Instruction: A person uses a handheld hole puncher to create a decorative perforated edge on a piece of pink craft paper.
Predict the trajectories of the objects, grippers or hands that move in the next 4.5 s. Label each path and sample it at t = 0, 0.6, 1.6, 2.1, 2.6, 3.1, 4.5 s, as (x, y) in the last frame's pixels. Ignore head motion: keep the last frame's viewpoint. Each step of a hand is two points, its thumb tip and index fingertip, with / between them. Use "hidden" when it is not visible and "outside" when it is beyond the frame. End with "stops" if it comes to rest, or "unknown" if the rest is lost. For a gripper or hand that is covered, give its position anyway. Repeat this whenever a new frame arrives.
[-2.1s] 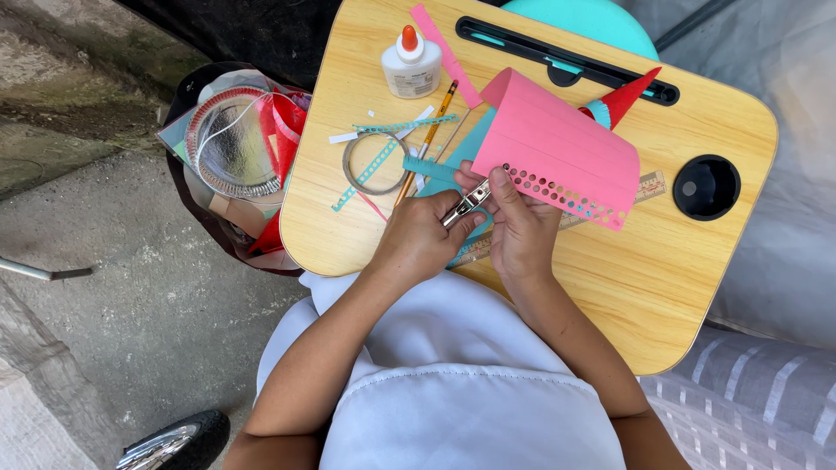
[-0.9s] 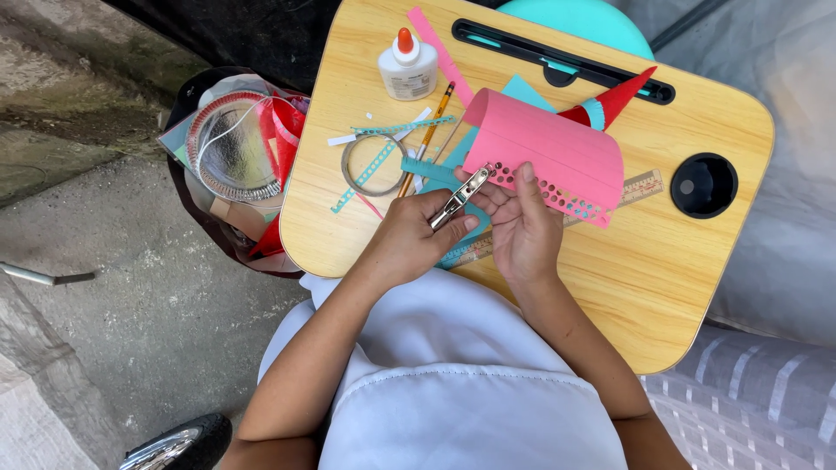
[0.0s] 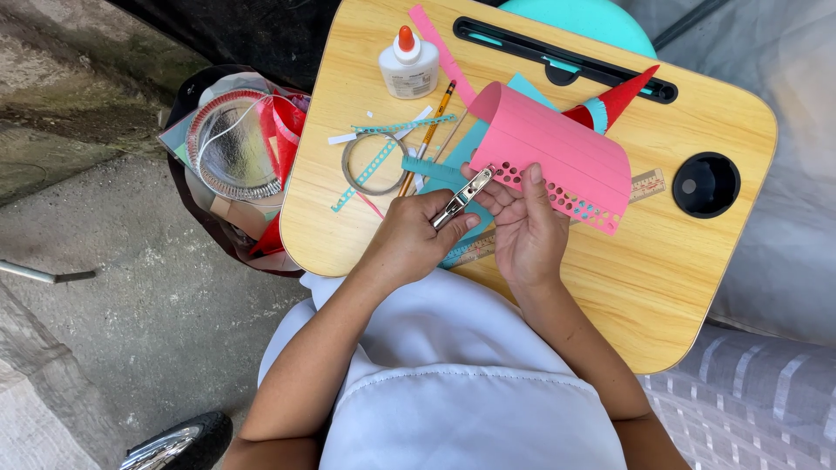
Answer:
right hand: (535, 173)/(508, 169) (489, 180)/(490, 157) (515, 173)/(470, 170) (510, 175)/(485, 166) (509, 175)/(487, 163) (506, 176)/(485, 163) (492, 175)/(494, 168)

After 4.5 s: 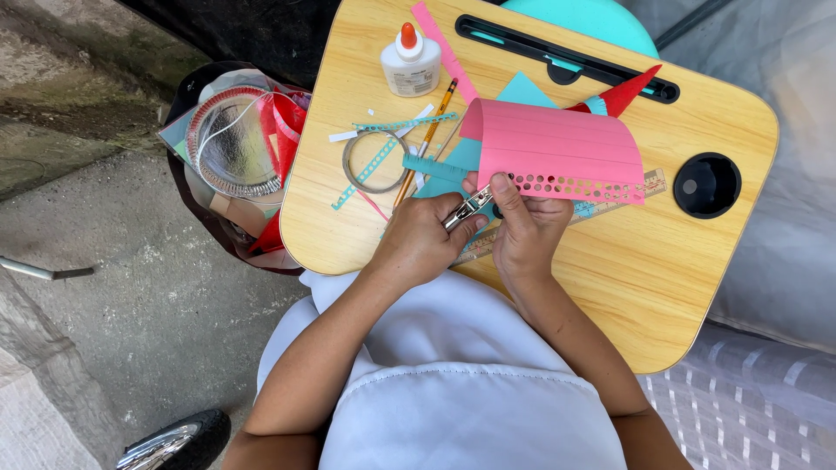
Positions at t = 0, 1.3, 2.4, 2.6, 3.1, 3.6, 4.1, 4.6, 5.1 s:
right hand: (494, 174)/(496, 166) (538, 174)/(521, 154) (495, 174)/(488, 152) (493, 175)/(485, 162) (501, 173)/(488, 167) (521, 163)/(503, 149) (528, 165)/(511, 149) (528, 166)/(512, 150) (534, 168)/(512, 152)

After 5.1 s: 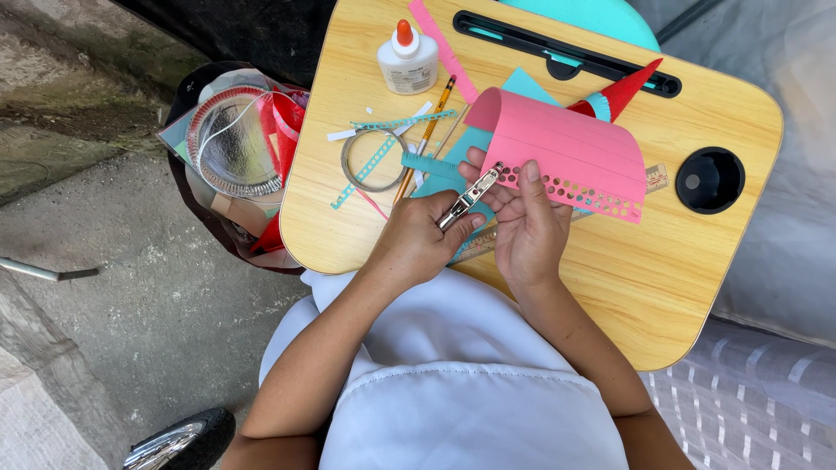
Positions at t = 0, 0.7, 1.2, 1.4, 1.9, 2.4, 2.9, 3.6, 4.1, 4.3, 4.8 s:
pink craft paper sheet: (562, 153) (565, 138) (564, 138) (561, 139) (563, 138) (565, 144) (565, 145) (565, 146) (566, 139) (563, 136) (561, 131)
left hand: (476, 211)/(457, 230) (478, 216)/(455, 233) (474, 217)/(453, 234) (472, 216)/(451, 234) (470, 220)/(456, 231) (477, 220)/(462, 235) (475, 218)/(457, 234) (474, 214)/(456, 232) (472, 212)/(452, 231) (467, 214)/(448, 231) (462, 214)/(440, 231)
right hand: (532, 166)/(509, 149) (492, 173)/(482, 161) (489, 173)/(479, 163) (485, 173)/(476, 162) (533, 162)/(493, 157) (531, 165)/(493, 158) (530, 166)/(494, 158) (513, 172)/(491, 160) (482, 178)/(487, 158) (481, 177)/(485, 160) (498, 168)/(487, 156)

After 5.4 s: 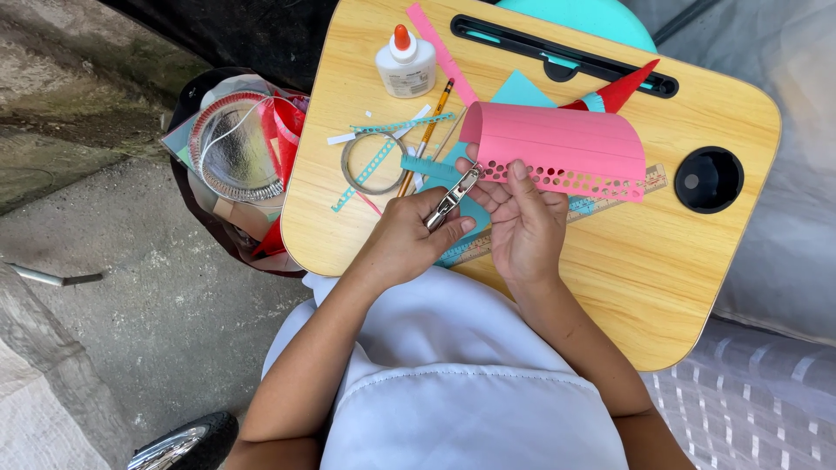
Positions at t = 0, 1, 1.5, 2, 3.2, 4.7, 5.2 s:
pink craft paper sheet: (556, 150) (558, 152) (557, 145) (556, 139) (530, 150) (450, 139) (450, 130)
metal hole puncher: (453, 197) (454, 194) (454, 198) (453, 200) (430, 196) (427, 205) (430, 199)
left hand: (467, 220)/(451, 230) (464, 210)/(449, 225) (467, 211)/(445, 229) (464, 213)/(444, 230) (433, 212)/(423, 221) (472, 226)/(469, 216) (464, 219)/(460, 218)
right hand: (513, 172)/(499, 159) (514, 169)/(499, 153) (472, 176)/(471, 156) (472, 174)/(466, 164) (569, 189)/(637, 131) (486, 219)/(504, 161) (484, 207)/(504, 158)

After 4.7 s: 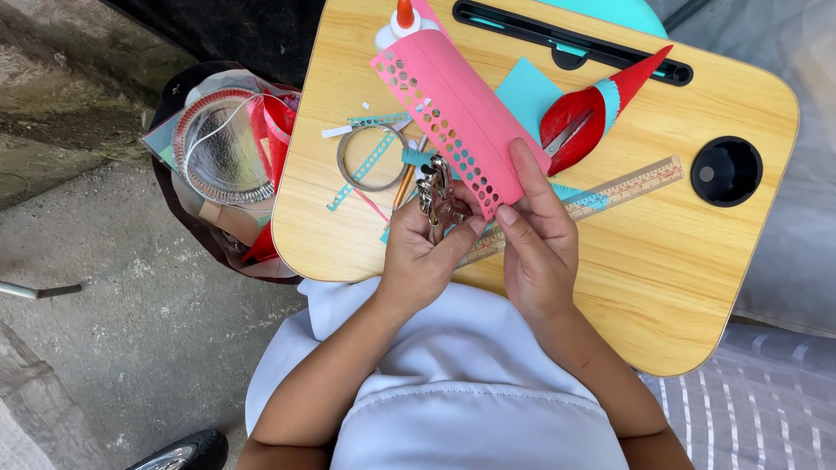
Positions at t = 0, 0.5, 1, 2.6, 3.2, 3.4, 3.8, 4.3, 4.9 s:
pink craft paper sheet: (460, 120) (459, 111) (465, 107) (778, 192) (552, 219) (558, 218) (550, 215) (552, 214) (560, 221)
metal hole puncher: (435, 196) (438, 189) (450, 191) (437, 172) (456, 169) (451, 184) (400, 170) (350, 136) (366, 142)
left hand: (486, 218)/(483, 207) (477, 211)/(472, 210) (471, 208)/(475, 209) (433, 191)/(437, 194) (451, 204)/(443, 180) (441, 214)/(436, 190) (395, 208)/(393, 177) (346, 163)/(332, 153) (359, 171)/(346, 158)
right hand: (501, 210)/(519, 146) (498, 198)/(519, 143) (484, 212)/(480, 207) (685, 216)/(697, 216) (496, 200)/(497, 197) (494, 200)/(496, 191) (475, 201)/(478, 191) (459, 205)/(457, 191) (446, 221)/(452, 200)

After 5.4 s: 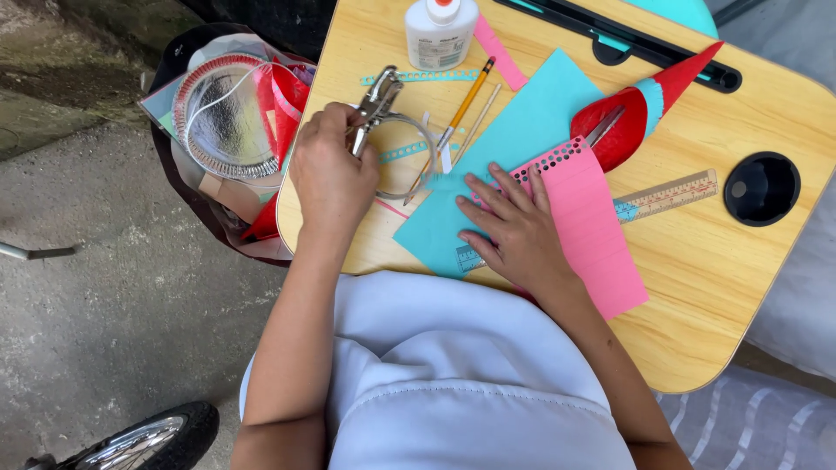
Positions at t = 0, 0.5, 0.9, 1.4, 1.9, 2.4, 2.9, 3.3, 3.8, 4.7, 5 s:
pink craft paper sheet: (579, 228) (576, 236) (577, 230) (579, 238) (586, 239) (584, 240) (601, 256) (612, 263) (611, 261) (599, 257) (599, 257)
metal hole puncher: (374, 107) (466, 136) (452, 160) (458, 171) (439, 181) (453, 172) (485, 169) (518, 169) (487, 144) (480, 137) (494, 126)
thin tape roll: (396, 155) (481, 186) (465, 165) (459, 169) (459, 169) (459, 169) (483, 181) (526, 181) (484, 157) stops
left hand: (363, 147)/(358, 130) (449, 167)/(442, 152) (427, 189)/(427, 171) (424, 200)/(428, 175) (420, 211)/(416, 195) (433, 198)/(431, 170) (462, 194)/(460, 166) (499, 199)/(498, 162) (465, 174)/(456, 148) (475, 167)/(471, 118) (492, 126)/(487, 120)
right hand: (459, 232)/(455, 204) (499, 247)/(502, 232) (484, 221)/(494, 186) (493, 220)/(503, 200) (472, 185)/(478, 158) (467, 214)/(501, 146) (489, 231)/(520, 165) (503, 236)/(543, 168) (510, 238)/(539, 171) (489, 150)/(493, 140) (500, 149)/(503, 131)

